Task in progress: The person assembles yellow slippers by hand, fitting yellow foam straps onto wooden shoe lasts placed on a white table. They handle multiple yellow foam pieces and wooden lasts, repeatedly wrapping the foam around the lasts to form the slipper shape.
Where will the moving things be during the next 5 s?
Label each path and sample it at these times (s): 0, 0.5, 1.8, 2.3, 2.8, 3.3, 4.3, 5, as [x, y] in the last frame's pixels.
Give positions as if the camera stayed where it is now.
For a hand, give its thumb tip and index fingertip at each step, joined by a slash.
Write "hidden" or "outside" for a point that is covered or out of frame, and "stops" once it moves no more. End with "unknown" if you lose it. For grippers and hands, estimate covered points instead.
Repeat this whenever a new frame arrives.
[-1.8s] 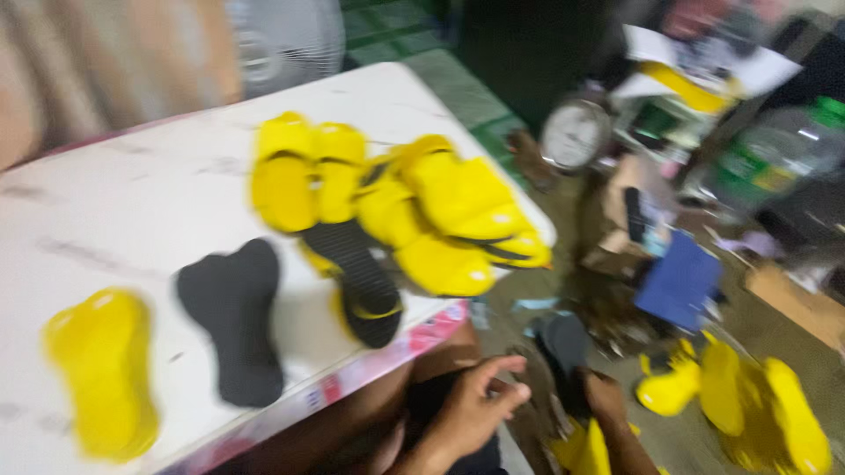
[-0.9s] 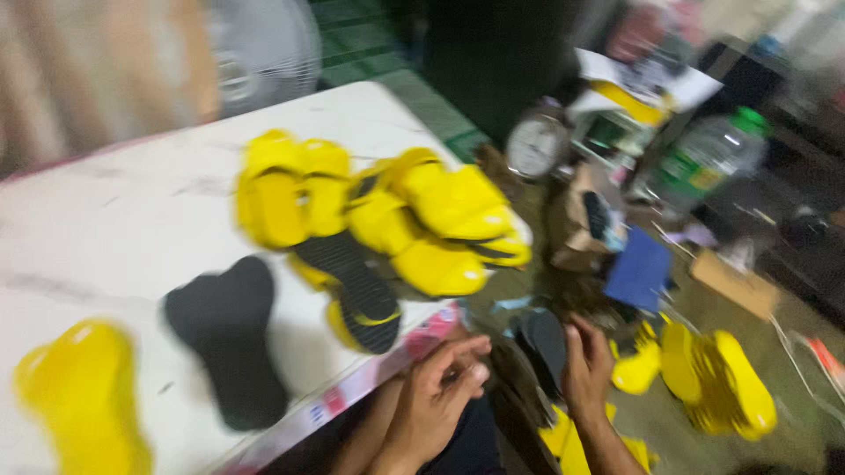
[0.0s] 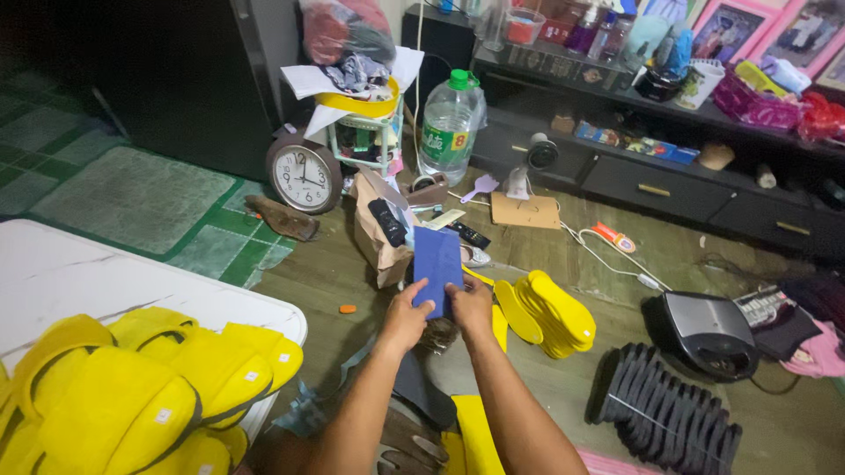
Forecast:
blue sheet: [436, 269] [389, 245] hidden outside outside stops
left hand: [432, 307]/[426, 285] [384, 312]/[349, 259] unknown
right hand: [449, 286]/[455, 278] [427, 267]/[431, 245] outside outside outside outside outside outside

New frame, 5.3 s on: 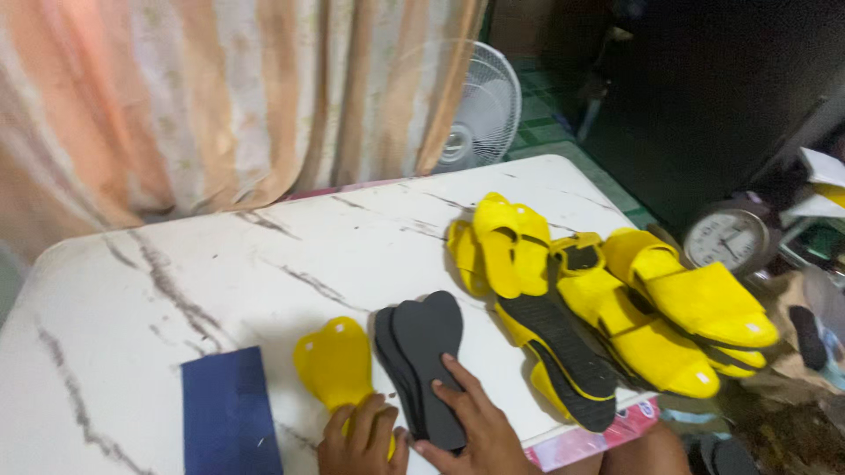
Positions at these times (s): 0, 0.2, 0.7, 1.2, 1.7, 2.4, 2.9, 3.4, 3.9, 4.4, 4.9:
bunch of yellow foam straps: hidden hidden hidden hidden outside outside outside outside outside outside [406, 425]
left hand: [399, 429]/[392, 411] [400, 432]/[391, 409] [407, 431]/[399, 404] [406, 428]/[395, 403] [407, 437]/[392, 407] outside outside outside outside/[696, 459] [419, 451]/[392, 399] [356, 418]/[341, 371]
right hand: [421, 446]/[438, 387] [420, 450]/[438, 388] [425, 449]/[441, 385] [425, 444]/[444, 378] [434, 461]/[467, 380] outside outside outside outside [549, 435]/[520, 392] [452, 348]/[469, 281]

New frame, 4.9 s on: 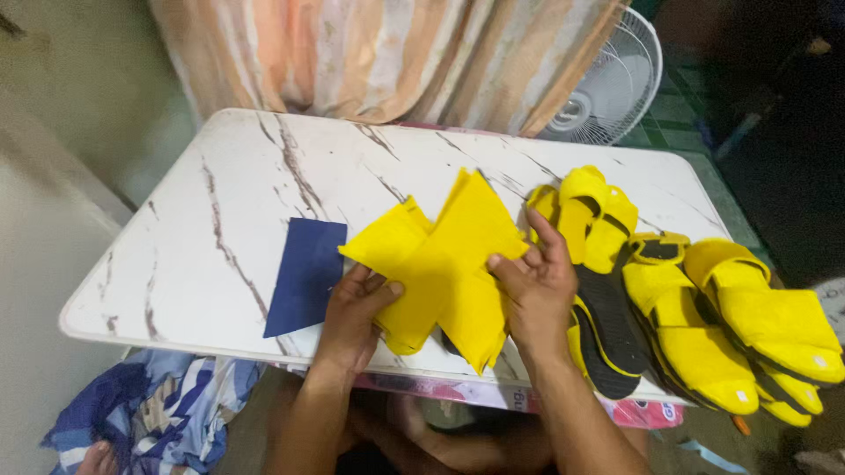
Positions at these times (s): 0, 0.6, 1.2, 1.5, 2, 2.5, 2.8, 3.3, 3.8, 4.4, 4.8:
stack of black soles: [483, 269] [488, 273] [466, 269] [463, 272] [618, 218] [549, 248] [484, 237] [177, 221] [180, 255] [196, 282] [196, 282]
bunch of yellow foam straps: [438, 270] [410, 246] [421, 251] [427, 253] [455, 239] [507, 290] stops
left hand: [398, 287]/[396, 250] [378, 269]/[373, 236] [395, 273]/[386, 243] [400, 275]/[394, 249] [422, 258]/[422, 233] [470, 246]/[450, 218] [466, 268]/[458, 228] [160, 254]/[168, 236] [166, 270]/[120, 261] [431, 281]/[428, 254] [489, 318]/[488, 297]
right hand: [494, 258]/[527, 209] [465, 309]/[494, 309] [455, 296]/[478, 278] [456, 290]/[469, 265] [566, 280]/[648, 247] [535, 298]/[573, 251] [475, 306]/[485, 247] [182, 282]/[212, 233] [171, 295]/[221, 259] [431, 311]/[444, 262] [494, 329]/[499, 312]

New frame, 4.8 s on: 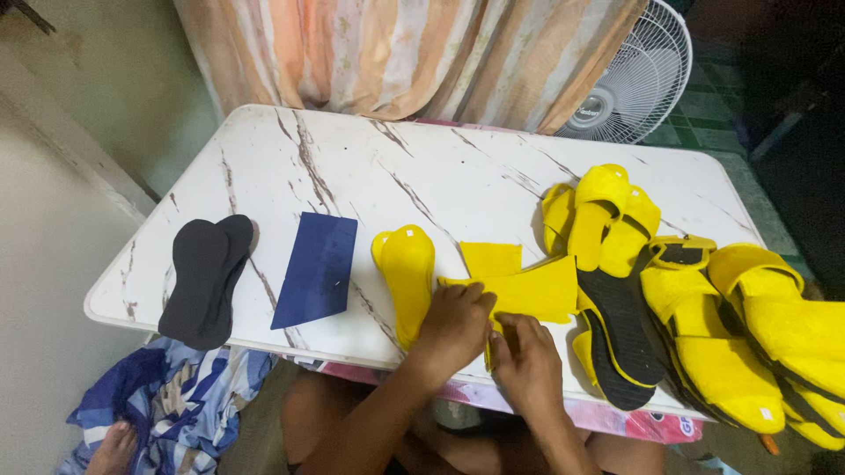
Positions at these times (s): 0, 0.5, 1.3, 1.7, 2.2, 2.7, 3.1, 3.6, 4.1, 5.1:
yellow insole with black underside: [408, 280] [421, 286] [423, 286] [410, 285] [425, 290] [429, 301] stops
left hand: [491, 323]/[492, 302] [442, 261]/[399, 219] [404, 250]/[460, 222] [392, 253]/[449, 216] [445, 268]/[414, 228] [471, 277]/[453, 233] outside/[706, 467] [544, 474]/[541, 465] [482, 399]/[475, 391] [513, 411]/[508, 368]
right hand: [497, 335]/[503, 318] [493, 337]/[498, 316] [489, 341]/[499, 317] [488, 344]/[496, 320] [490, 343]/[496, 321] [513, 364]/[524, 342] outside outside [532, 395]/[539, 382] [543, 450]/[574, 418]

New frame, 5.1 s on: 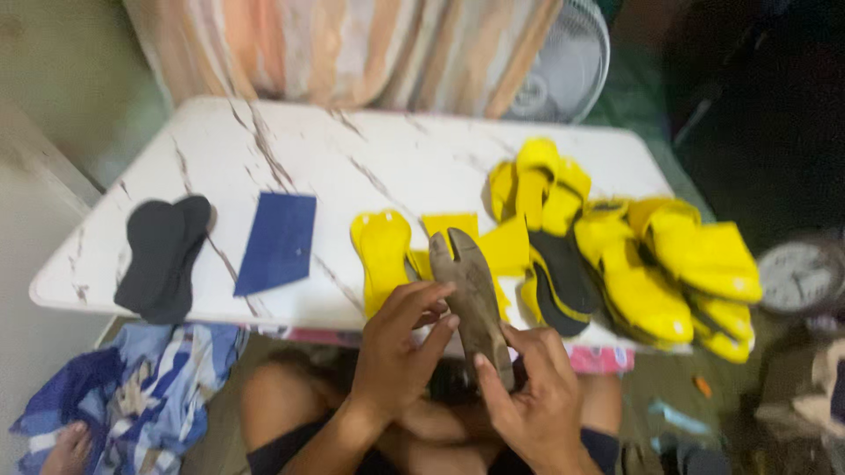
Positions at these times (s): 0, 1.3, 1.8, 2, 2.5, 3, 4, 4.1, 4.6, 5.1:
stack of yellow insoles: [382, 257] [382, 257] [382, 257] [382, 257] [382, 257] [382, 257] [369, 222] [353, 223] [348, 226] [321, 238]
yellow insole with black underside: [387, 256] [387, 256] [387, 256] [387, 256] [387, 256] [383, 245] [377, 225] [362, 227] [358, 236] [348, 250]
wooden shoe last: [471, 303] [448, 247] [448, 247] [448, 247] [448, 247] [448, 247] [448, 247] [448, 247] [448, 247] [441, 247]
wooden shoe last: hidden hidden hidden hidden [179, 389] [350, 228] [416, 240] [404, 246] [396, 248] [390, 258]
left hand: [454, 322]/[448, 287] [220, 355]/[224, 343] outside/[50, 434] outside/[54, 433] [161, 409]/[154, 409] [356, 314]/[309, 266] [398, 272]/[390, 229] [384, 267]/[375, 224] [381, 260]/[361, 222] [465, 262]/[443, 271]
right hand: [482, 356]/[505, 324] [237, 392]/[225, 346] [347, 350]/[317, 336] [328, 342]/[319, 335] [273, 374]/[273, 343] [350, 296]/[374, 228] [411, 278]/[427, 233] [402, 285]/[417, 240] [396, 271]/[411, 242] [472, 276]/[474, 258]

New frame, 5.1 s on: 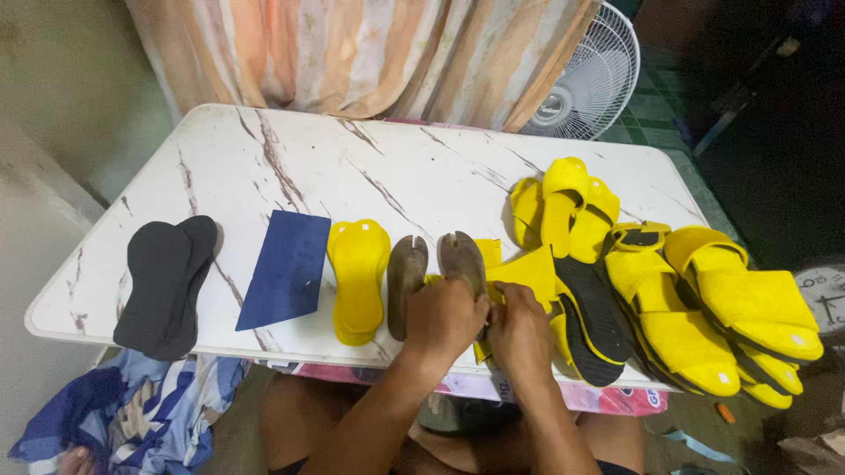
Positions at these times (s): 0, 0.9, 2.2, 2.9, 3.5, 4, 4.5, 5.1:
bunch of yellow foam straps: [515, 284] [521, 260] [522, 285] stops
yellow insole with black underside: [362, 277] [371, 274] [364, 231] [410, 256] [420, 265] [414, 271] [426, 304] [419, 305]
wooden shoe last: [462, 270] [463, 290] stops
wooden shoe last: [405, 284] [405, 284] [433, 245] [435, 267] [443, 273] [429, 284] [445, 319] [435, 315]
single yellow foam strap: hidden [525, 256] [529, 259] [529, 259] [529, 259] [529, 259] [540, 255] [519, 236]
left hand: [491, 293]/[466, 300] [384, 230]/[364, 223] [362, 202]/[370, 169] [389, 194]/[435, 199] [437, 238]/[447, 197] [435, 241]/[442, 213] [455, 270]/[463, 252] [445, 267]/[453, 245]
right hand: [496, 304]/[498, 284] [491, 268]/[498, 256] [432, 284]/[463, 244] [436, 328]/[465, 285] [441, 331]/[472, 293] [485, 284]/[488, 263] [474, 246]/[479, 233] [509, 180]/[506, 181]

